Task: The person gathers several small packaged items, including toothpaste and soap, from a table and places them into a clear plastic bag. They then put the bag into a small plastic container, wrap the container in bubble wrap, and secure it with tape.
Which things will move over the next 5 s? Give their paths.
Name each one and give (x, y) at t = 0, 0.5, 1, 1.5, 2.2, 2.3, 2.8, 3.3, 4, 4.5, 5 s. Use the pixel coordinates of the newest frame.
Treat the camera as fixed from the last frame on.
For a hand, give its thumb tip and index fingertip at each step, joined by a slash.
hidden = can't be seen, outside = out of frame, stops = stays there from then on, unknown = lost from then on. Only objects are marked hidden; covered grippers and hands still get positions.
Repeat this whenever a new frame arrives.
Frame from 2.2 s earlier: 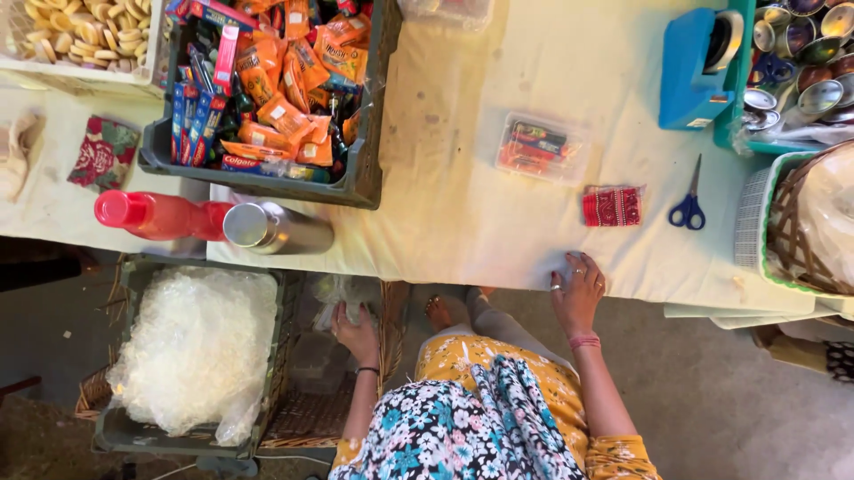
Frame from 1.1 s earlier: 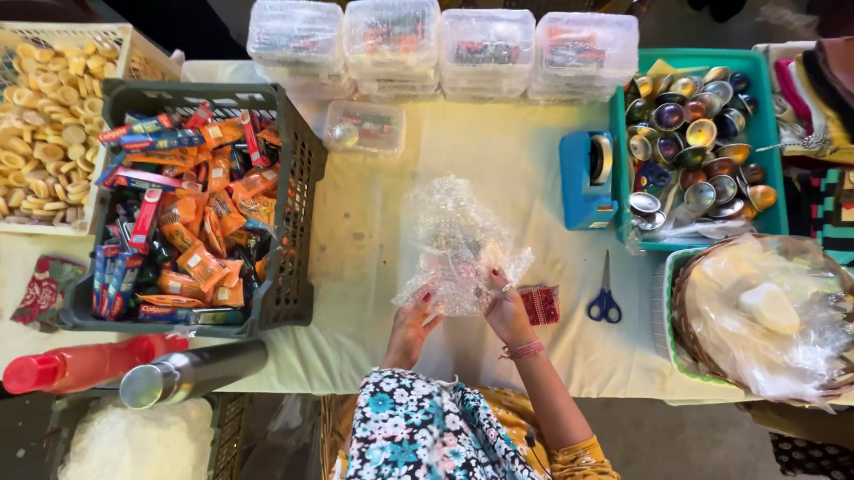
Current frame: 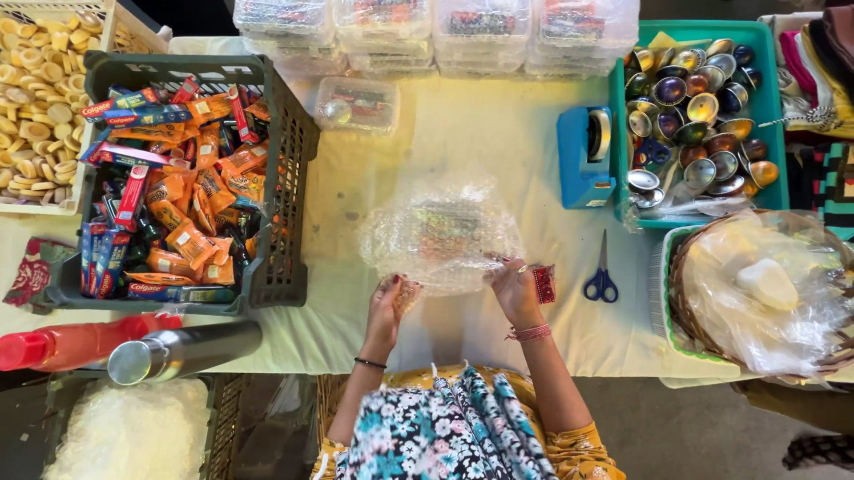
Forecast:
clear bubble wrap sheet: (440, 240) (432, 249) (428, 247) (413, 248) (395, 255) (392, 249) (390, 251) (389, 255) (394, 259) (395, 291) (402, 265)
clear plastic container of toiletries: (454, 232) (454, 232) (454, 232) (454, 232) (454, 232) (454, 232) (454, 232) (454, 232) (454, 232) (454, 232) (483, 201)
left hand: (399, 281)/(405, 277) (386, 272)/(388, 273) (366, 274)/(378, 278) (357, 271)/(360, 278) (439, 280)/(422, 247) (439, 279)/(415, 245) (445, 277)/(406, 241) (445, 278)/(409, 242) (438, 278)/(397, 251) (444, 303)/(431, 290) (466, 280)/(434, 239)
right hand: (508, 261)/(501, 259) (498, 260)/(520, 249) (504, 266)/(507, 259) (486, 272)/(494, 272) (471, 294)/(479, 293) (478, 295)/(483, 292) (503, 304)/(501, 301) (507, 315)/(510, 308) (480, 290)/(488, 290) (488, 271)/(483, 245) (503, 239)/(505, 215)

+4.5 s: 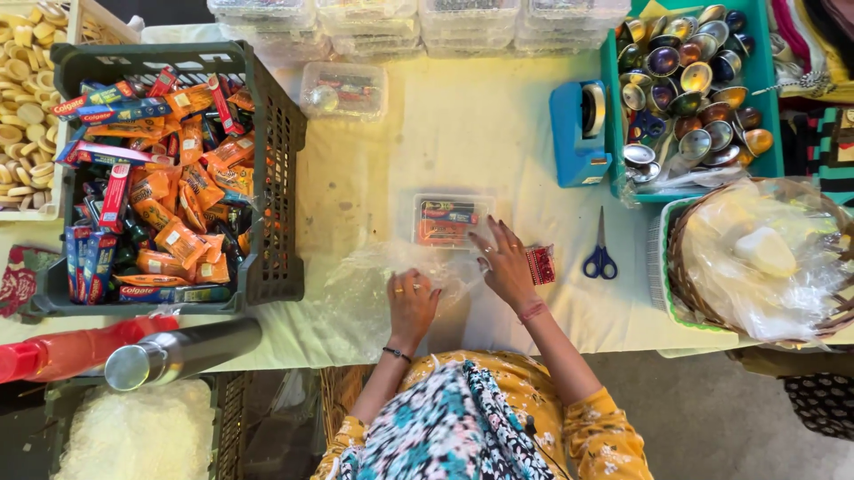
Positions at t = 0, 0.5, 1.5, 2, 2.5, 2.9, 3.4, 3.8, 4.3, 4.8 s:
clear bubble wrap sheet: (390, 283) (395, 256) (403, 273) (400, 264) (392, 265) (391, 266) (392, 247) (410, 247) (424, 248) (431, 232)
clear plastic container of toiletries: (451, 221) (474, 186) (407, 259) (423, 235) (433, 214) (436, 230) (478, 224) (468, 228) (430, 244) (430, 243)
left hand: (439, 292)/(426, 280) (461, 268)/(426, 228) (467, 270)/(464, 267) (469, 308)/(458, 290) (470, 313)/(472, 275) (479, 274)/(466, 239) (448, 232)/(433, 198) (421, 271)/(381, 232) (420, 282)/(373, 235) (417, 281)/(375, 233)
right hand: (483, 257)/(476, 232) (497, 224)/(498, 200) (458, 254)/(446, 258) (462, 240)/(456, 234) (469, 221)/(464, 225) (480, 241)/(459, 233) (507, 257)/(492, 252) (485, 260)/(480, 239) (464, 254)/(459, 250) (462, 267)/(479, 253)

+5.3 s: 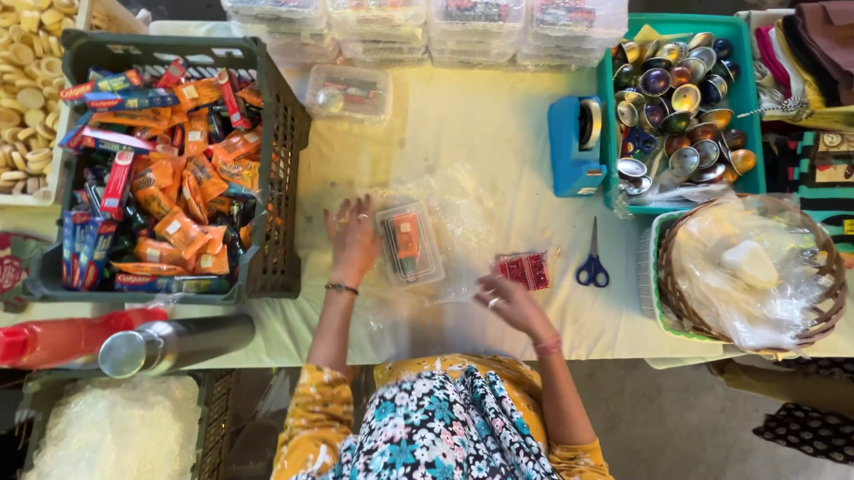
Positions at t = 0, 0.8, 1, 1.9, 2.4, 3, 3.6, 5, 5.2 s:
blue-handled scissors: (592, 261) (592, 261) (592, 261) (592, 261) (604, 258) (612, 229) (507, 247) (484, 222) (484, 219)
left hand: (383, 238)/(366, 196) (480, 285)/(487, 254) (483, 289)/(490, 255) (488, 261)/(483, 234) (505, 230)/(507, 211) (479, 204)/(463, 187) (480, 192)/(480, 192) (493, 213)/(496, 216) (495, 219)/(499, 220)
right hand: (475, 299)/(478, 284) (583, 264)/(579, 256) (628, 313)/(628, 305) (612, 291)/(620, 292) (605, 285)/(613, 281) (620, 266)/(597, 258) (504, 283)/(507, 282) (487, 254)/(489, 251) (487, 249)/(492, 248)

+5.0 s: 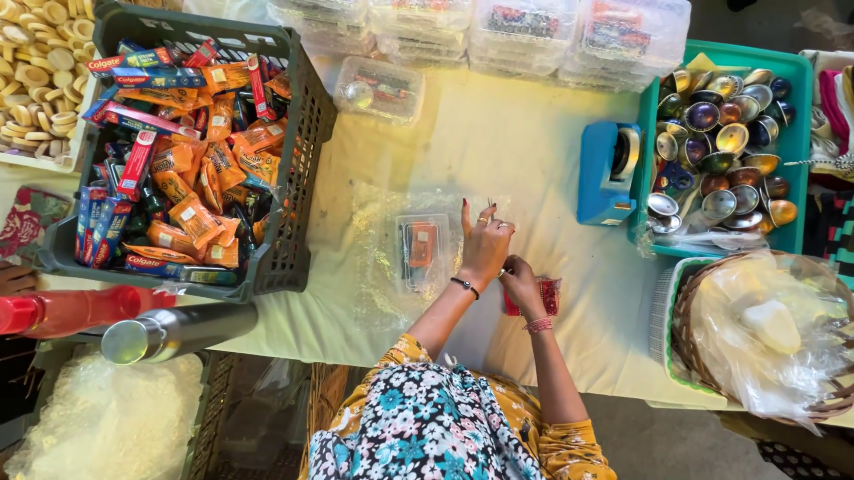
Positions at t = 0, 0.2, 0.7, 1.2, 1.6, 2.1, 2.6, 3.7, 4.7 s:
clear bubble wrap sheet: (416, 253) (417, 253) (411, 258) (388, 270) stops
blue-handled scissors: (496, 240) (496, 237) (500, 231) (499, 228) (597, 287) (615, 324) (603, 345) stops
left hand: (506, 230)/(509, 234) (508, 237)/(512, 239) (512, 241)/(516, 244) (523, 260)/(524, 253) (472, 273)/(474, 272) (449, 292)/(458, 287) (436, 295)/(444, 280) (459, 302)/(461, 290) (435, 286)/(427, 272)
right hand: (496, 268)/(498, 265) (496, 264)/(501, 262) (501, 256)/(502, 253) (505, 254)/(503, 255) (584, 296)/(605, 300) (589, 324)/(611, 331) (431, 333)/(431, 299) (470, 313)/(462, 297) (560, 354)/(565, 347)

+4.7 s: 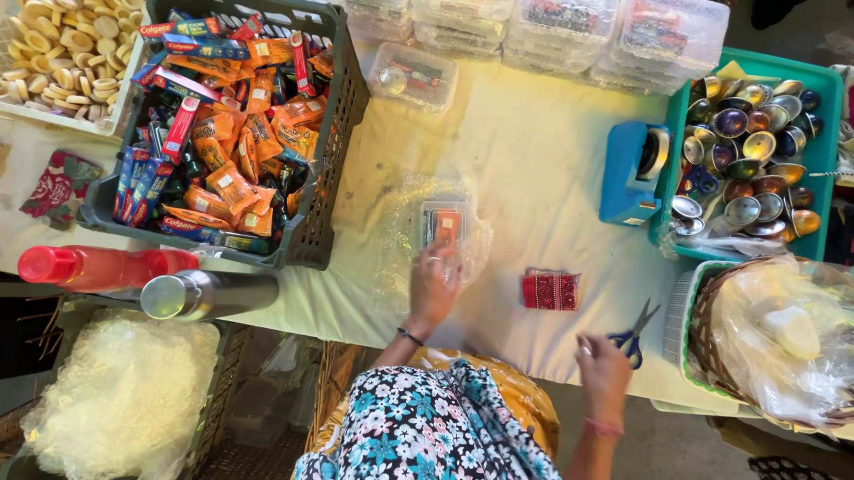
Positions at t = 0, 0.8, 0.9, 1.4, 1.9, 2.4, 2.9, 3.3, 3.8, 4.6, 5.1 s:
clear bubble wrap sheet: (432, 240) (432, 240) (432, 240) (432, 240) (435, 238) (441, 242) (450, 250) (455, 252) (479, 252) (487, 246) (486, 238)
clear plastic container of toiletries: (443, 235) (443, 235) (442, 236) (440, 231) (448, 232) (455, 234) (470, 232) (460, 237) (472, 238) stops
left hand: (461, 269)/(455, 254) (479, 289)/(472, 274) (480, 294)/(475, 280) (471, 321)/(472, 312) (423, 287)/(417, 274) (399, 262)/(388, 262) (405, 265)/(399, 273) (427, 283)/(431, 285) (472, 275)/(471, 270) (477, 246)/(482, 215) (466, 234)/(461, 212)
right hand: (579, 342)/(585, 337) (446, 278)/(441, 258) (430, 263)/(441, 229) (414, 266)/(455, 214) (424, 272)/(465, 216) (436, 271)/(473, 215) (445, 269)/(486, 213) (456, 278)/(477, 213) (486, 276)/(479, 252) (531, 257)/(539, 256) (566, 245)/(582, 242)

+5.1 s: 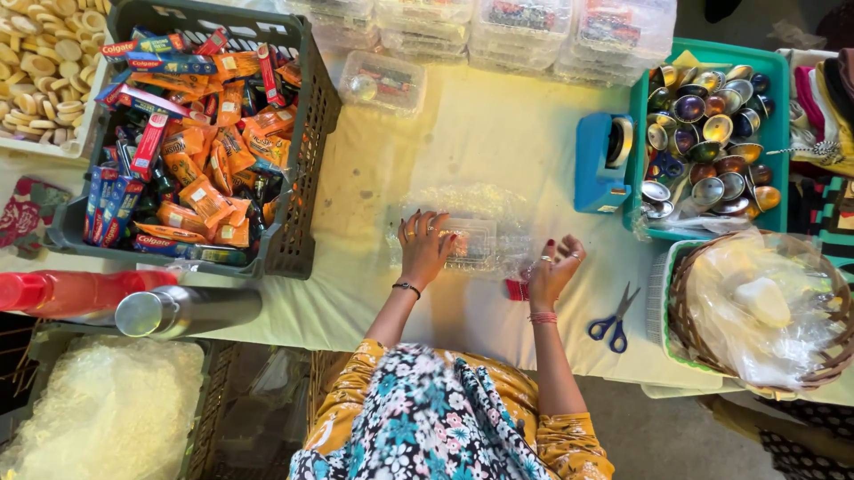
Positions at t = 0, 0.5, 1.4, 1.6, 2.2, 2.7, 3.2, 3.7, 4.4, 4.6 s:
clear bubble wrap sheet: (467, 237) (463, 232) (463, 233) (453, 228) stops
left hand: (452, 237)/(445, 216) (436, 237)/(425, 209) (416, 240)/(409, 244) (411, 242)/(409, 249) (406, 243)/(394, 260) (368, 236)/(362, 242) (473, 278)/(464, 246) (472, 282)/(458, 240) (469, 279)/(454, 239) (460, 268)/(447, 232)
right hand: (550, 242)/(565, 238) (448, 276)/(451, 242) (456, 274)/(460, 242) (454, 276)/(453, 246) (450, 277)/(449, 243) (447, 275)/(456, 239) (461, 275)/(469, 236) (459, 278)/(480, 233) (467, 285)/(462, 240) (453, 282)/(463, 238)

